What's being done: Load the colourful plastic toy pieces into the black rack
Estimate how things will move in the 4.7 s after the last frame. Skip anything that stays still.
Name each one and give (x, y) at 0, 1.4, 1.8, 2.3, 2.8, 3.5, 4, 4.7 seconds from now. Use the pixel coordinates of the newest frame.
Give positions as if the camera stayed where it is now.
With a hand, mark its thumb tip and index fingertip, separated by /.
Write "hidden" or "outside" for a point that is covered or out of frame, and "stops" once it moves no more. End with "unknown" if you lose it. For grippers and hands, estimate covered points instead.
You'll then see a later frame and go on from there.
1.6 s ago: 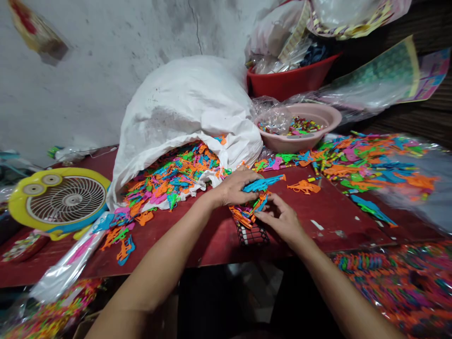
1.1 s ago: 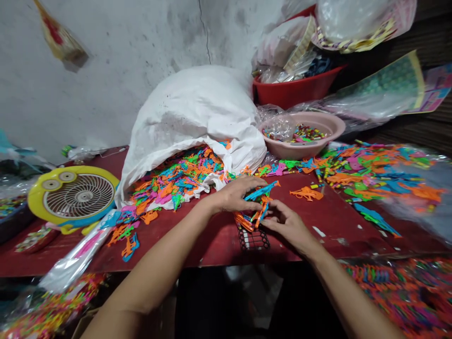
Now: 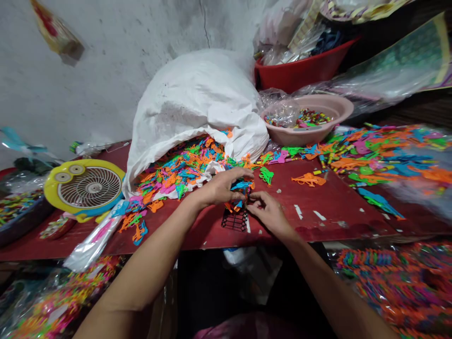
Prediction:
black rack with colourful toys: (237, 209) (230, 201) (227, 197) (223, 193) (223, 191) (219, 193) (214, 193) (215, 194)
blue plastic toy gun: (241, 186) (226, 189) (194, 219) (199, 210) (198, 208) (197, 206) (186, 197) (195, 189)
left hand: (245, 199)/(256, 180) (230, 194)/(244, 185) (208, 205)/(206, 201) (214, 204)/(206, 208) unknown
right hand: (248, 206)/(251, 199) (249, 200)/(247, 187) (244, 191)/(243, 180) (237, 199)/(235, 188) (236, 200)/(234, 190) (235, 200)/(237, 194) (234, 199)/(237, 192) (234, 200)/(240, 197)

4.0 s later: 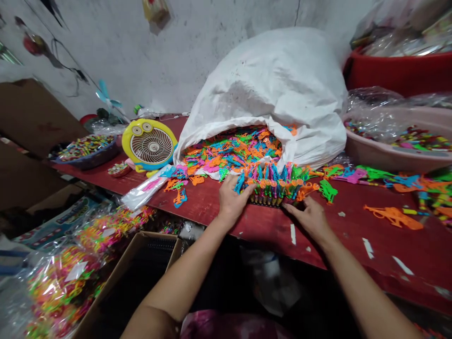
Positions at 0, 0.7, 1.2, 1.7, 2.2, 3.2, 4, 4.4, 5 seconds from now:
black rack with colourful toys: (274, 189) (274, 191) (268, 190) (270, 191) (270, 191) (275, 192) (277, 192) (280, 198) (280, 198)
blue plastic toy gun: (240, 183) (250, 178) (222, 184) (236, 190) (234, 191) (249, 205) (289, 216) (277, 227) (264, 238)
left hand: (256, 186)/(249, 187) (263, 180)/(251, 186) (231, 180)/(237, 185) (243, 193)/(241, 190) (243, 194)/(240, 189) (258, 207)/(258, 207) (257, 222)/(257, 207) (276, 237)/(268, 221) (276, 238)/(269, 244)
right hand: (285, 203)/(287, 196) (284, 204)/(289, 203) (283, 203)/(288, 196) (283, 203)/(287, 194) (283, 203)/(287, 193) (302, 212)/(311, 201) (288, 224)/(292, 226) (280, 242)/(281, 239) (275, 265)/(276, 266)

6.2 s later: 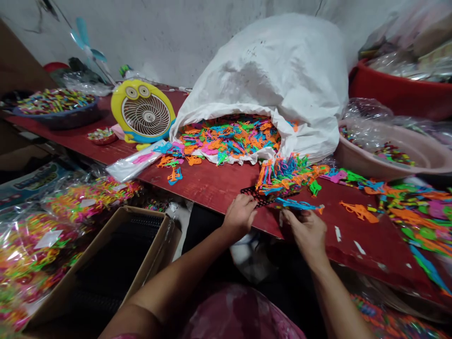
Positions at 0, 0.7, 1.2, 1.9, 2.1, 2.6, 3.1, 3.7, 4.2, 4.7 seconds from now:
black rack with colourful toys: (281, 184) (281, 184) (289, 182) (293, 182) (292, 179) (294, 179) (284, 182) (284, 180) (285, 180) (299, 192)
blue plastic toy gun: (297, 204) (270, 199) (274, 198) (277, 198) (276, 194) (273, 187) (265, 189) (262, 185) (261, 187) (282, 205)
left hand: (257, 212)/(259, 204) (263, 218)/(264, 213) (275, 196)/(276, 189) (282, 199)/(283, 194) (284, 195)/(284, 191) (280, 190)/(285, 180) (271, 203)/(269, 197) (270, 195)/(269, 197) (270, 194)/(268, 196) (281, 221)/(286, 217)
right hand: (285, 209)/(286, 214) (270, 206)/(272, 209) (272, 205)/(272, 208) (273, 203)/(273, 205) (271, 199)/(272, 203) (269, 197)/(271, 200) (282, 203)/(277, 200) (304, 191)/(301, 181) (306, 193)/(307, 183) (292, 211)/(289, 214)

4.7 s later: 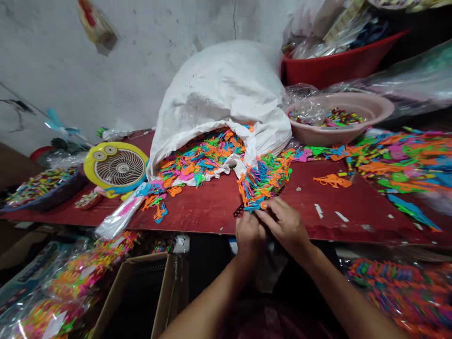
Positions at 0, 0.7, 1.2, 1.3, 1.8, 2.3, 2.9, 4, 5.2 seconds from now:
orange plastic toy rifle: (333, 181) (333, 181) (333, 181) (333, 181) (333, 181) (333, 181) (333, 181) (331, 191) (315, 206)
left hand: (261, 220)/(266, 214) (263, 211)/(259, 202) (260, 202)/(260, 200) (259, 201)/(261, 199) (260, 204)/(260, 198) (243, 211)/(248, 192) (246, 204)/(228, 187) (254, 204)/(236, 187) (312, 231)/(315, 228)
right hand: (259, 209)/(259, 212) (259, 214)/(262, 213) (260, 209)/(263, 214) (259, 209)/(262, 216) (260, 209)/(264, 214) (263, 208)/(267, 184) (273, 194)/(268, 183) (337, 184)/(327, 182) (317, 216)/(320, 212)

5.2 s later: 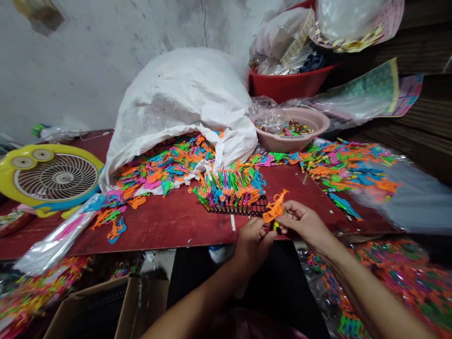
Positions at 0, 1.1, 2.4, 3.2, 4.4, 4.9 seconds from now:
black rack with colourful toys: (232, 196) (229, 199) (223, 193) (226, 194) (208, 198) (207, 199)
orange plastic toy rifle: (275, 208) (271, 198) (259, 194) hidden hidden hidden
left hand: (273, 233)/(275, 229) (230, 221)/(237, 216) (260, 200)/(260, 187) (258, 194)/(256, 199) (228, 224)/(226, 226) (223, 228)/(220, 231)
right hand: (276, 218)/(279, 214) (258, 208)/(262, 211) (254, 209)/(254, 211) (252, 210)/(251, 214) (277, 212)/(270, 210) (329, 175)/(329, 172)

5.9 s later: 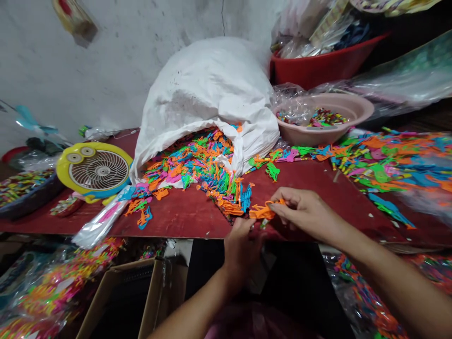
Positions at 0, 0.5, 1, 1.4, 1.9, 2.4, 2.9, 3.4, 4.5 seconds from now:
black rack with colourful toys: (230, 199) (229, 198) (228, 198) (223, 194) (220, 194) (222, 193) (222, 193) (224, 188) (222, 188)
orange plastic toy gun: (266, 210) (263, 219) (252, 203) (246, 204) (244, 201) (246, 205) (236, 211) (234, 205) (227, 209)
left hand: (263, 233)/(261, 225) (259, 232)/(261, 230) (238, 225)/(221, 212) (222, 226)/(219, 208) (212, 221)/(216, 203) (211, 222)/(216, 206) (212, 221)/(215, 208) (212, 222)/(216, 207) (215, 215)/(216, 205)
right hand: (271, 206)/(275, 212) (263, 226)/(262, 229) (250, 210)/(245, 207) (241, 213)/(238, 211) (237, 211)/(236, 210) (236, 213)/(237, 212) (232, 216)/(233, 214) (229, 213)/(233, 214) (229, 212)/(232, 213)

